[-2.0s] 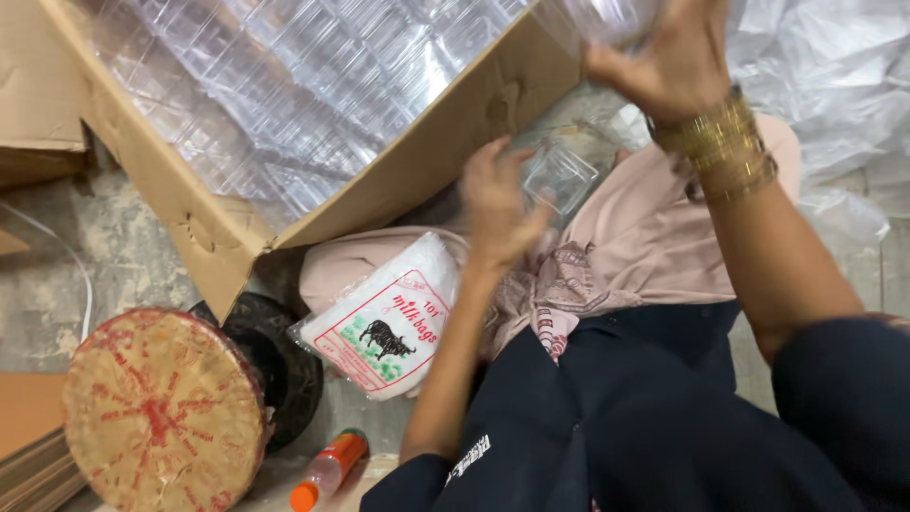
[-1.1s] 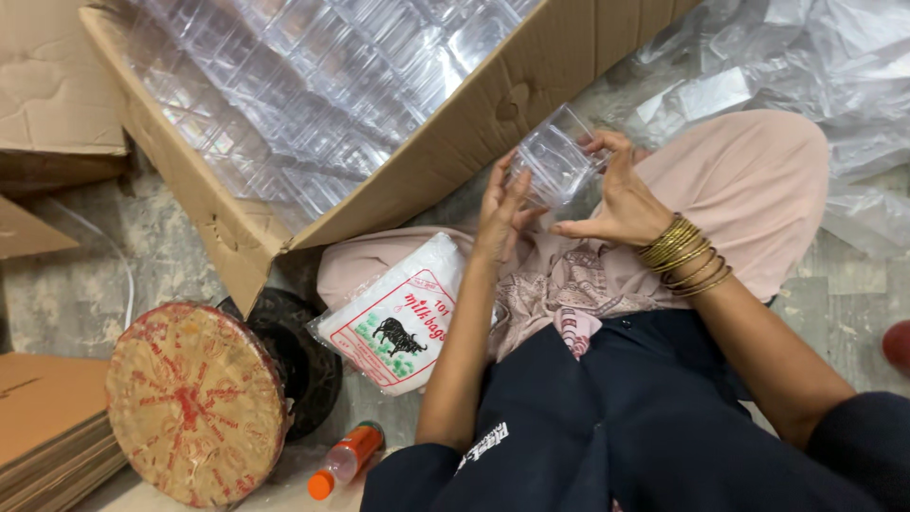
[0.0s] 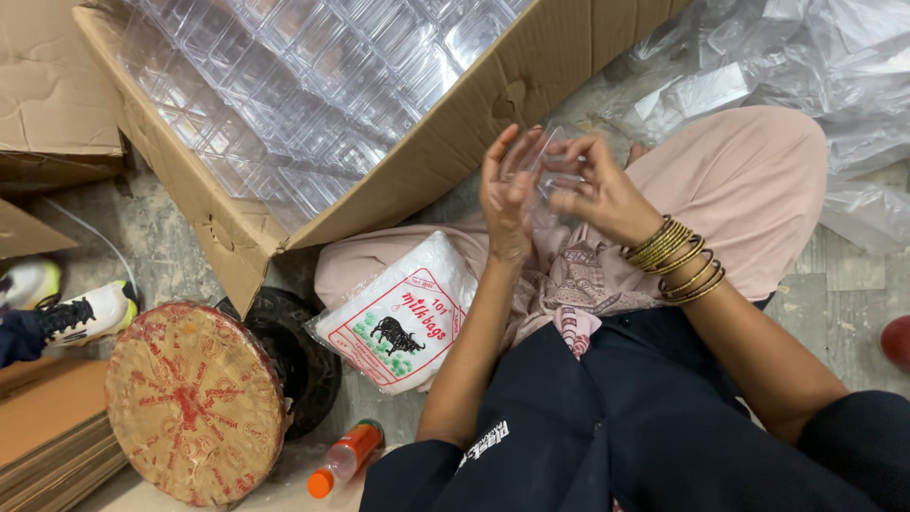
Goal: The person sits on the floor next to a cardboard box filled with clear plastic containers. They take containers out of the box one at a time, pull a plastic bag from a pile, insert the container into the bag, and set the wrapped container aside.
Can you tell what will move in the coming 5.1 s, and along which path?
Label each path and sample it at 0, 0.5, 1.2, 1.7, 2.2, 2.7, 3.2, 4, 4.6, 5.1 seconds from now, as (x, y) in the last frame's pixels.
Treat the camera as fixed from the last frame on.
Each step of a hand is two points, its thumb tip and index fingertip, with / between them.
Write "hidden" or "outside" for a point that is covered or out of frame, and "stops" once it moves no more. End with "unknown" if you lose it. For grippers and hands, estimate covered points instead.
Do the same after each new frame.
clear plastic container: (552, 174) (581, 133) (579, 161) stops
clear plastic container: hidden hidden hidden hidden (478, 185) (516, 182) (502, 191) stops
left hand: (519, 175)/(510, 127) (479, 169)/(492, 157) (518, 172)/(525, 154) (465, 182)/(486, 177) (444, 195)/(457, 131) (471, 196)/(487, 139) (462, 194)/(473, 141) (461, 196)/(480, 145) (462, 204)/(477, 149) (466, 204)/(478, 149)
right hand: (553, 203)/(572, 158) (593, 129)/(603, 106) (534, 28)/outside outside (513, 185)/(527, 133) (525, 220)/(539, 154) (506, 236)/(508, 138) (504, 237)/(510, 139) (509, 240)/(509, 144) (513, 238)/(509, 143)

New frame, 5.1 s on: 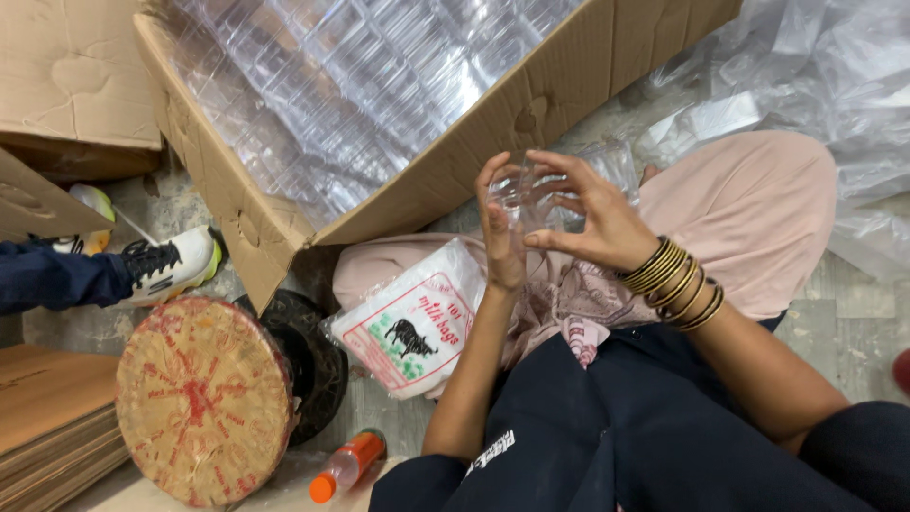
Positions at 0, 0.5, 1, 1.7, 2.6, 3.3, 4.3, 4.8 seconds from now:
clear plastic container: (528, 196) (548, 191) (541, 191) (628, 115) (609, 171) stops
clear plastic container: hidden hidden hidden hidden hidden (409, 16) (638, 161) (638, 161)
left hand: (488, 210)/(500, 160) (523, 193)/(510, 158) (509, 164)/(509, 171) (486, 181)/(509, 172) (269, 95)/(258, 82) (267, 99)/(259, 104) (454, 264)/(434, 254) (441, 260)/(441, 257)
right hand: (532, 245)/(532, 154) (545, 238)/(548, 144) (557, 215)/(556, 155) (654, 148)/(670, 95) (496, 62)/outside (401, 59)/outside (578, 251)/(578, 247) (475, 262)/(480, 247)

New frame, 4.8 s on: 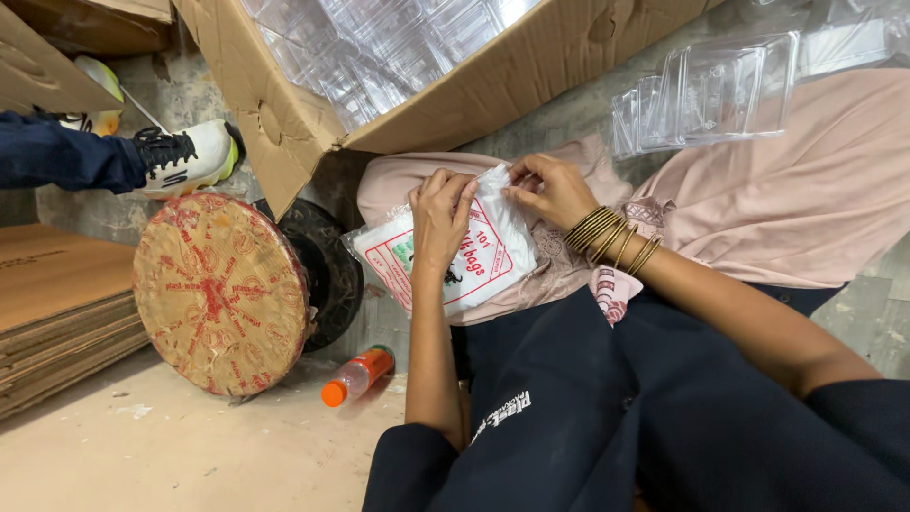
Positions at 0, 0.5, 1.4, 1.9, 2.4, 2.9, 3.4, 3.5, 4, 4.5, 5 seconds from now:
bunch of thin translucent plastic bags: (493, 182) (496, 182) (513, 202) (526, 201) (527, 234) (527, 208) (521, 262) (543, 281) (521, 205) (518, 201) (505, 228)
left hand: (475, 185)/(474, 182) (474, 183)/(475, 180) (463, 172)/(491, 151) (534, 174)/(518, 136) (492, 223)/(489, 206) (459, 214)/(469, 206) (477, 274)/(456, 150) (493, 304)/(513, 206) (408, 208)/(453, 193) (446, 200)/(452, 189) (482, 215)/(490, 206)
right hand: (509, 192)/(516, 176) (508, 194)/(516, 180) (559, 257)/(555, 239) (541, 197)/(530, 161) (583, 170)/(545, 162) (576, 179)/(565, 169) (586, 249)/(562, 245) (585, 261)/(563, 249) (588, 190)/(580, 185) (582, 204)/(570, 200) (528, 224)/(525, 217)

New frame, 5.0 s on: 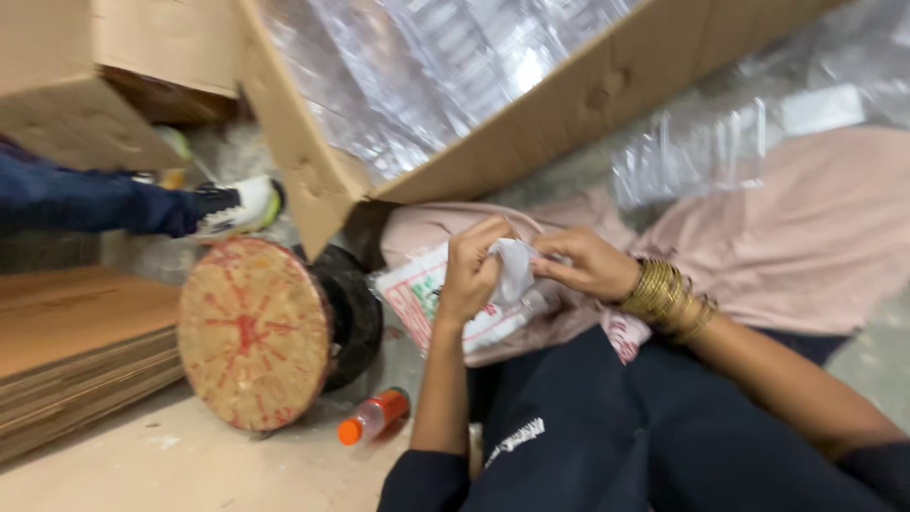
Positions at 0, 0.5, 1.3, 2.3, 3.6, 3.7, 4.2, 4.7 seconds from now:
bunch of thin translucent plastic bags: (515, 270) (529, 264) (501, 276) (491, 270) (501, 258) (514, 254) (514, 219) (540, 252)
left hand: (493, 258)/(500, 249) (464, 228)/(474, 239) (453, 247)/(461, 246) (443, 247)/(449, 231) (445, 222)/(447, 200) (448, 214)/(453, 199) (506, 199)/(516, 192) (546, 273)/(545, 214)
right hand: (536, 267)/(534, 261) (567, 247)/(553, 234) (533, 287)/(536, 275) (536, 289)/(534, 284) (565, 282)/(564, 285) (574, 275)/(570, 274) (530, 257)/(529, 190) (561, 264)/(562, 256)

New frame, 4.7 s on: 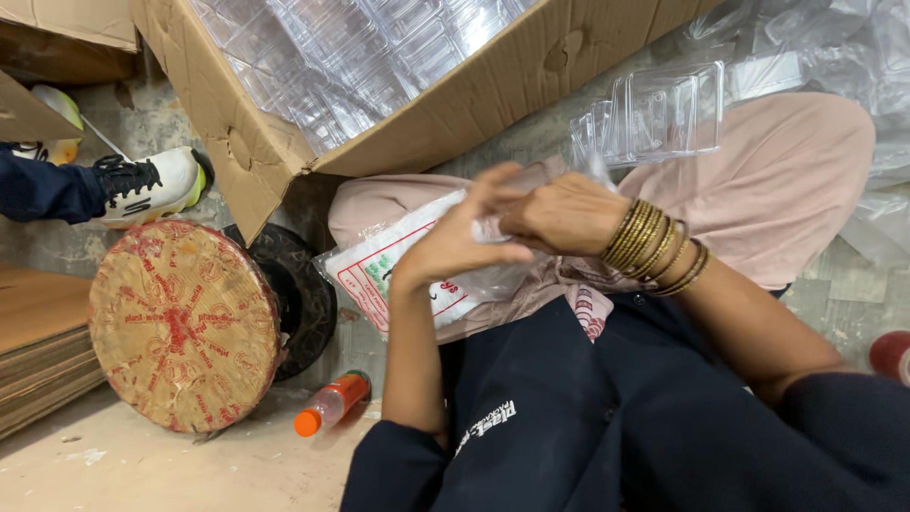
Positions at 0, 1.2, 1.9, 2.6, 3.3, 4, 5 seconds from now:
bunch of thin translucent plastic bags: (500, 225) (483, 170) (499, 170) (501, 176) (516, 178) (520, 185) (524, 194)
single clear plastic bag: hidden hidden hidden hidden (536, 230) (551, 220) (553, 236)
left hand: (509, 246)/(505, 184) (495, 196)/(493, 177) (494, 165)/(501, 156) (483, 158)/(500, 163) (530, 163)/(533, 161) (546, 162)/(529, 183) (558, 185)/(546, 187)
right hand: (522, 237)/(523, 228) (509, 188)/(523, 139) (513, 171)/(504, 160) (547, 184)/(541, 148) (548, 185)/(555, 177) (551, 203)/(571, 175) (575, 193)/(568, 184)

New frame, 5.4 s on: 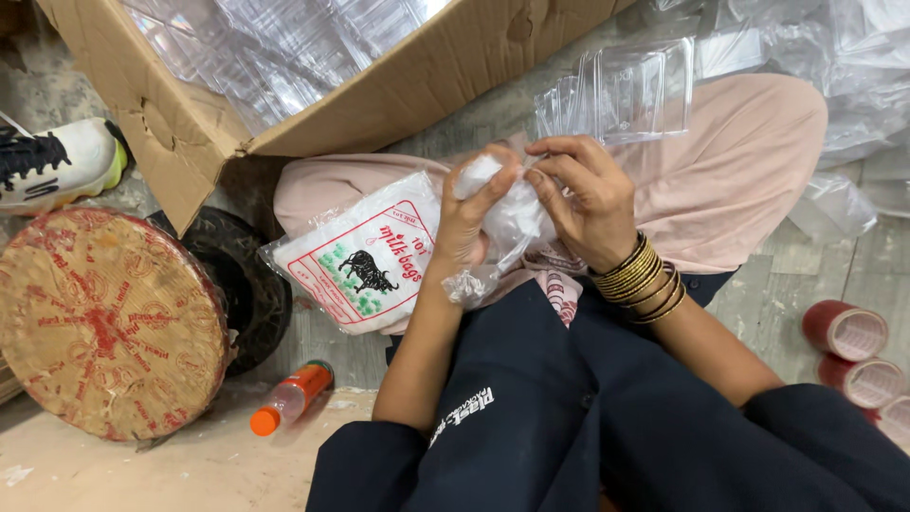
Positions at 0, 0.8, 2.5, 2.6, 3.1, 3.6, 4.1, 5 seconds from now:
clear plastic container: (619, 97) (619, 97) (619, 97) (619, 97) (619, 97) (619, 97) (603, 97) (566, 118)
bunch of thin translucent plastic bags: (495, 192) (499, 122) (557, 152) (559, 152) (550, 146) (568, 193) (494, 117) (528, 162)
single clear plastic bag: (523, 225) (630, 118) hidden hidden hidden hidden hidden hidden
single clear plastic bag: hidden hidden hidden hidden (583, 181) (649, 179) (604, 120) (563, 131)
left hand: (506, 174)/(505, 168) (589, 118)/(613, 24) (558, 131)/(559, 126) (563, 137)/(556, 129) (570, 145)/(565, 128) (585, 185)/(588, 175) (599, 91)/(586, 35) (545, 77)/(547, 77)
right hand: (535, 175)/(538, 168) (652, 145)/(662, 104) unknown

